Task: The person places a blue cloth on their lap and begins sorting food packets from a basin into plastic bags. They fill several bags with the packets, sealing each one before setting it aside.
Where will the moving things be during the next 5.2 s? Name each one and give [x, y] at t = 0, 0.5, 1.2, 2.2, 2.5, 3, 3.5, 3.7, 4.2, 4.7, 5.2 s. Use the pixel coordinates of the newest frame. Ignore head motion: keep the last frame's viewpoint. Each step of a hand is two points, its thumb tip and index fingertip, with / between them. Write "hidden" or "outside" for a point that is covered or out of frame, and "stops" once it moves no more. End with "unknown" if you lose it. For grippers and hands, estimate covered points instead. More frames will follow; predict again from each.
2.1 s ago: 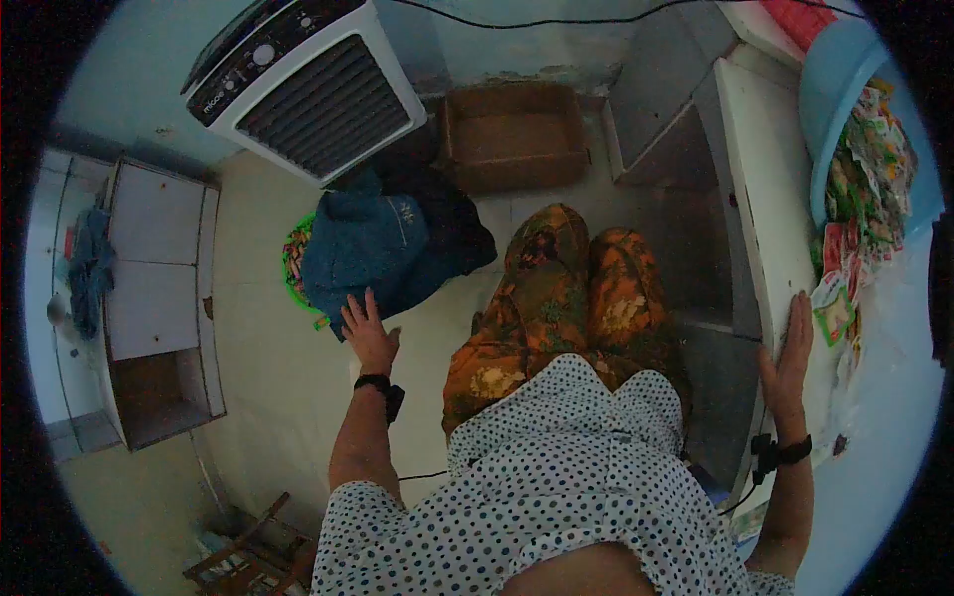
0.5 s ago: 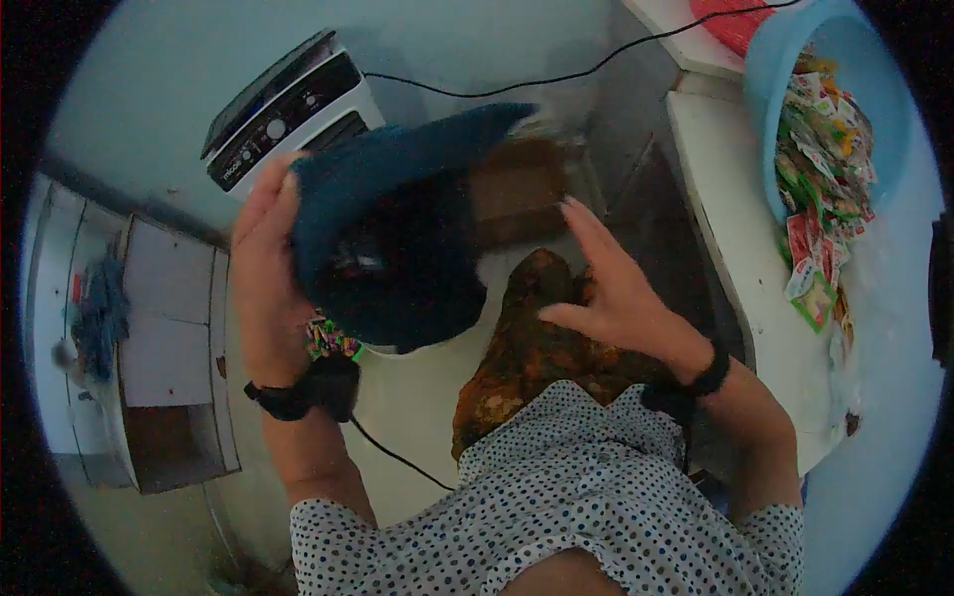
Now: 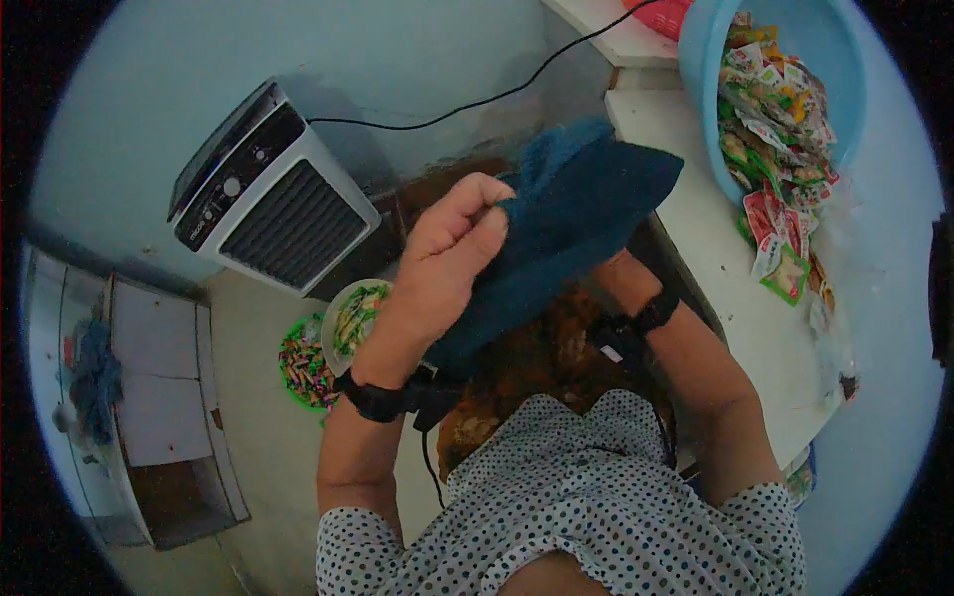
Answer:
dark blue cloth: [559, 231] [597, 277] [628, 265] [561, 356] [601, 347] stops
clear zip bag: hidden hidden hidden hidden hidden [794, 374] [793, 357] [815, 345] [839, 294] [788, 252] [744, 284]
left hand: [504, 214]/[515, 209] [596, 293]/[601, 278] [501, 349]/[483, 301] [439, 446]/[431, 416] [488, 309]/[478, 289] [537, 285]/[545, 288] [666, 298]/[674, 276] [687, 311]/[696, 290] [674, 264]/[684, 247] [684, 165]/[684, 193] [704, 221]/[704, 230]
right hand: [523, 220]/[520, 184] [622, 197]/[611, 179] [746, 223]/[752, 195] [699, 452]/[696, 426] [777, 367]/[782, 346] [822, 359]/[828, 367] [811, 368]/[817, 374] [838, 351]/[840, 359] [885, 294]/[880, 301] [867, 258]/[862, 261] [806, 271]/[811, 276]

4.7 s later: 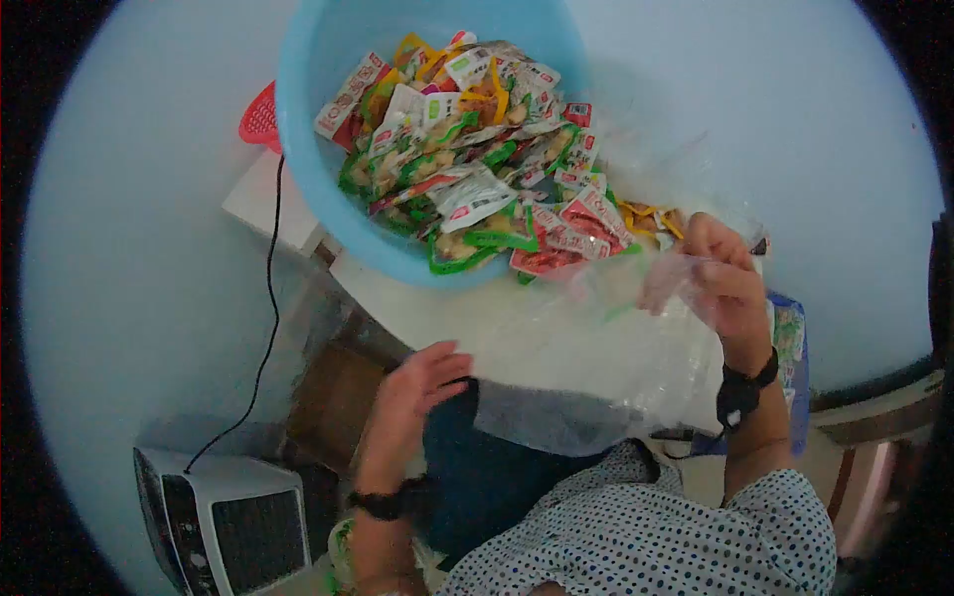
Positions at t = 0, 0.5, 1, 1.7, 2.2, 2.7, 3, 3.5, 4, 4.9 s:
clear zip bag: [589, 358] [575, 362] [558, 339] [581, 332] [585, 329] [563, 326] [556, 320] [542, 315] [532, 323] [525, 328]
green-edged packet with white label: [614, 283] [614, 283] [614, 283] [614, 283] [614, 283] [614, 283] [614, 283] [629, 272] [664, 293] [690, 316]
left hand: [417, 357]/[448, 345] [486, 360]/[496, 354] [462, 314]/[460, 312] [545, 309]/[532, 296] [651, 348]/[643, 328] [626, 335]/[621, 332] [597, 334]/[596, 326] [593, 340]/[592, 332] [578, 342]/[578, 336] [589, 345]/[589, 341]
right hand: [706, 267]/[700, 260] [632, 297]/[641, 293] [622, 289]/[623, 279] [630, 285]/[635, 291] [628, 283]/[635, 283] [636, 309]/[626, 269] [630, 329]/[620, 302] [640, 305]/[635, 277] [672, 302]/[663, 294] [613, 270]/[625, 250]

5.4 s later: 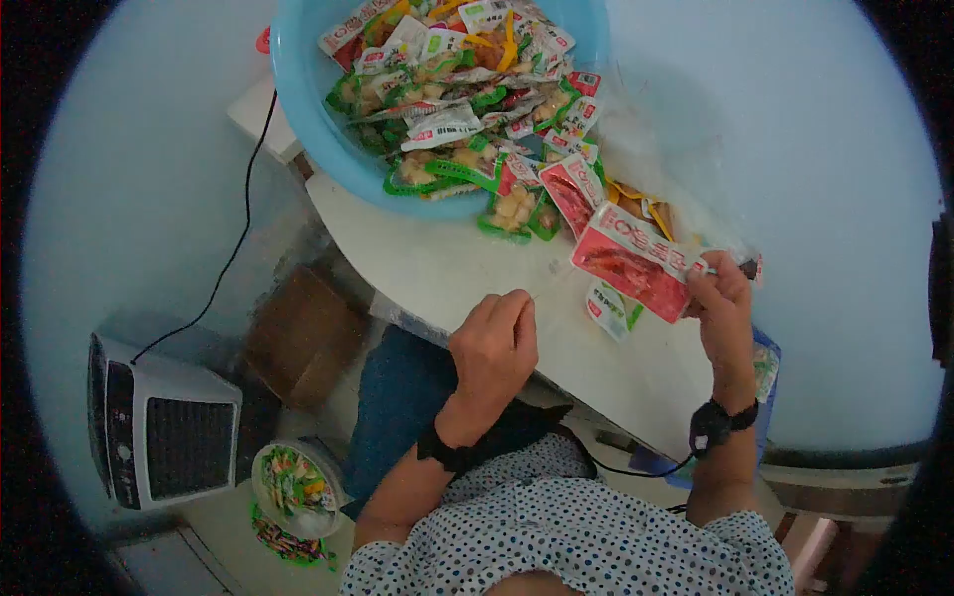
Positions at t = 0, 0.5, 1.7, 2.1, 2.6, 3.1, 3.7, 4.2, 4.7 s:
clear zip bag: [470, 280] [487, 293] [518, 307] [506, 301] [509, 302] [509, 298] [508, 300] [518, 305] [515, 304]
red snack packet: [637, 264] [599, 337] [504, 320] [481, 324] [476, 328] [480, 326] stops
red snack packet: [572, 192] [572, 192] [572, 192] [572, 192] [572, 192] [575, 211] [628, 224] [689, 352] [615, 327]
left hand: [526, 307]/[524, 300] [551, 314]/[550, 301] [600, 338]/[598, 326] [597, 338]/[601, 323] [593, 338]/[594, 322] [596, 354]/[595, 340] [589, 346]/[590, 333] [595, 340]/[597, 327] [602, 347]/[602, 334]
right hand: [692, 268]/[692, 262] [642, 330]/[636, 318] [583, 333]/[571, 313] [555, 348]/[556, 330] [645, 269]/[640, 262] [582, 208]/[555, 156] [644, 202]/[651, 190] [729, 341]/[720, 326] [654, 333]/[635, 318]

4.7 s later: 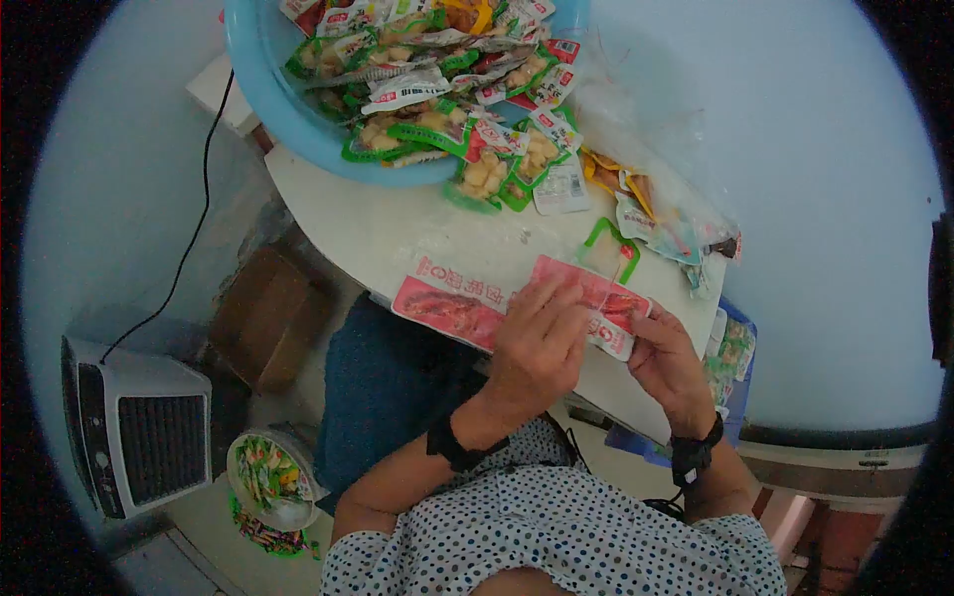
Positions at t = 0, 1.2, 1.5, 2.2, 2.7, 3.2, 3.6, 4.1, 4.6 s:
red snack packet: [593, 302] [482, 245] [482, 243] [481, 246] [478, 247] stops
red snack packet: hidden hidden hidden [489, 140] [532, 157] [664, 231] [619, 336] [609, 345] [596, 335]
left hand: [580, 325]/[580, 310] [573, 318]/[575, 302] [564, 326]/[565, 303] [539, 343]/[537, 323] [547, 343]/[544, 334] [550, 338]/[550, 331] [547, 329]/[549, 321] [556, 334]/[563, 317] [563, 334]/[567, 317]
right hand: [637, 310]/[615, 294] [554, 282]/[539, 269] [600, 274]/[587, 273] [497, 137]/[480, 158] [559, 167]/[546, 172] [719, 254]/[710, 254] [675, 334]/[669, 343] [660, 340]/[654, 350] [646, 336]/[639, 349]

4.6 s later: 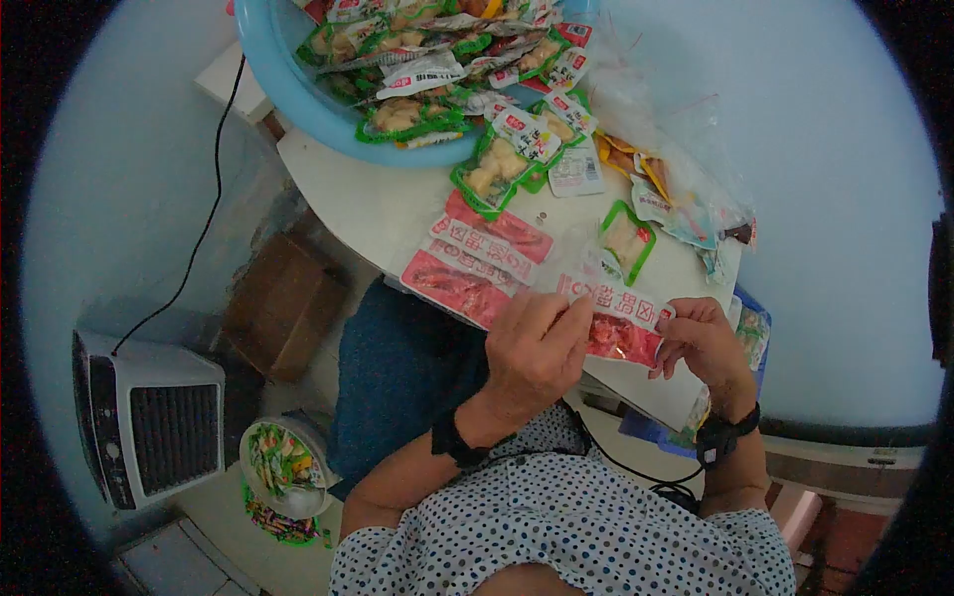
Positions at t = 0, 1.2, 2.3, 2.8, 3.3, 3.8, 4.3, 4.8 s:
red snack packet: [611, 319] [559, 309] [467, 272] stops
red snack packet: [574, 34] [574, 34] [574, 34] [574, 34] [576, 35] [579, 35] [596, 36] [646, 61]
right hand: [661, 321]/[654, 333] [628, 318]/[626, 343] [583, 307]/[583, 316] [620, 98]/[607, 100] [580, 40]/[590, 46] [576, 37]/[587, 49] [608, 29]/[616, 37] [683, 68]/[687, 68]

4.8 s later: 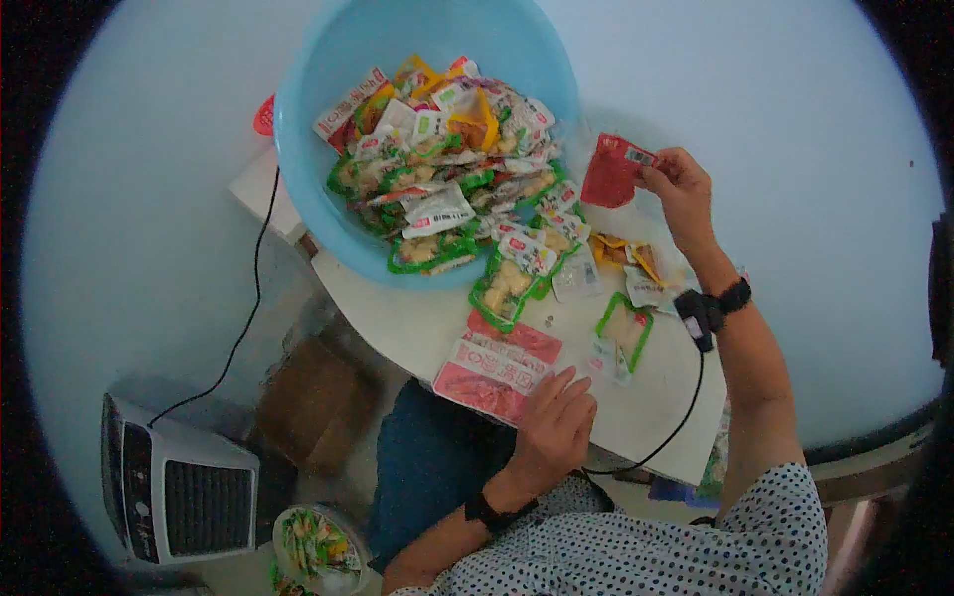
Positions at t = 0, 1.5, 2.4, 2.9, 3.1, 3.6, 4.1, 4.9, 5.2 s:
red snack packet: [490, 378] [496, 377] [498, 380] [498, 379] [495, 379] [495, 380] [491, 388] [480, 386] [465, 386]
red snack packet: [614, 171] [651, 360] [655, 406] [615, 388] [616, 388] [591, 381] [544, 358] [515, 350] [516, 350]
left hand: [587, 408]/[589, 400] [592, 411]/[591, 403] [596, 423]/[597, 415] [602, 416]/[601, 406] [603, 417]/[602, 409] [611, 422]/[613, 414] [610, 415]/[611, 406] [587, 427]/[583, 398] [556, 403]/[552, 379]
right hand: [647, 168]/[650, 167] [652, 374]/[646, 311] [695, 390]/[690, 385] [649, 396]/[635, 380] [649, 398]/[639, 379] [635, 393]/[620, 378] [596, 365]/[576, 355] [641, 303]/[636, 302] [538, 263]/[552, 257]

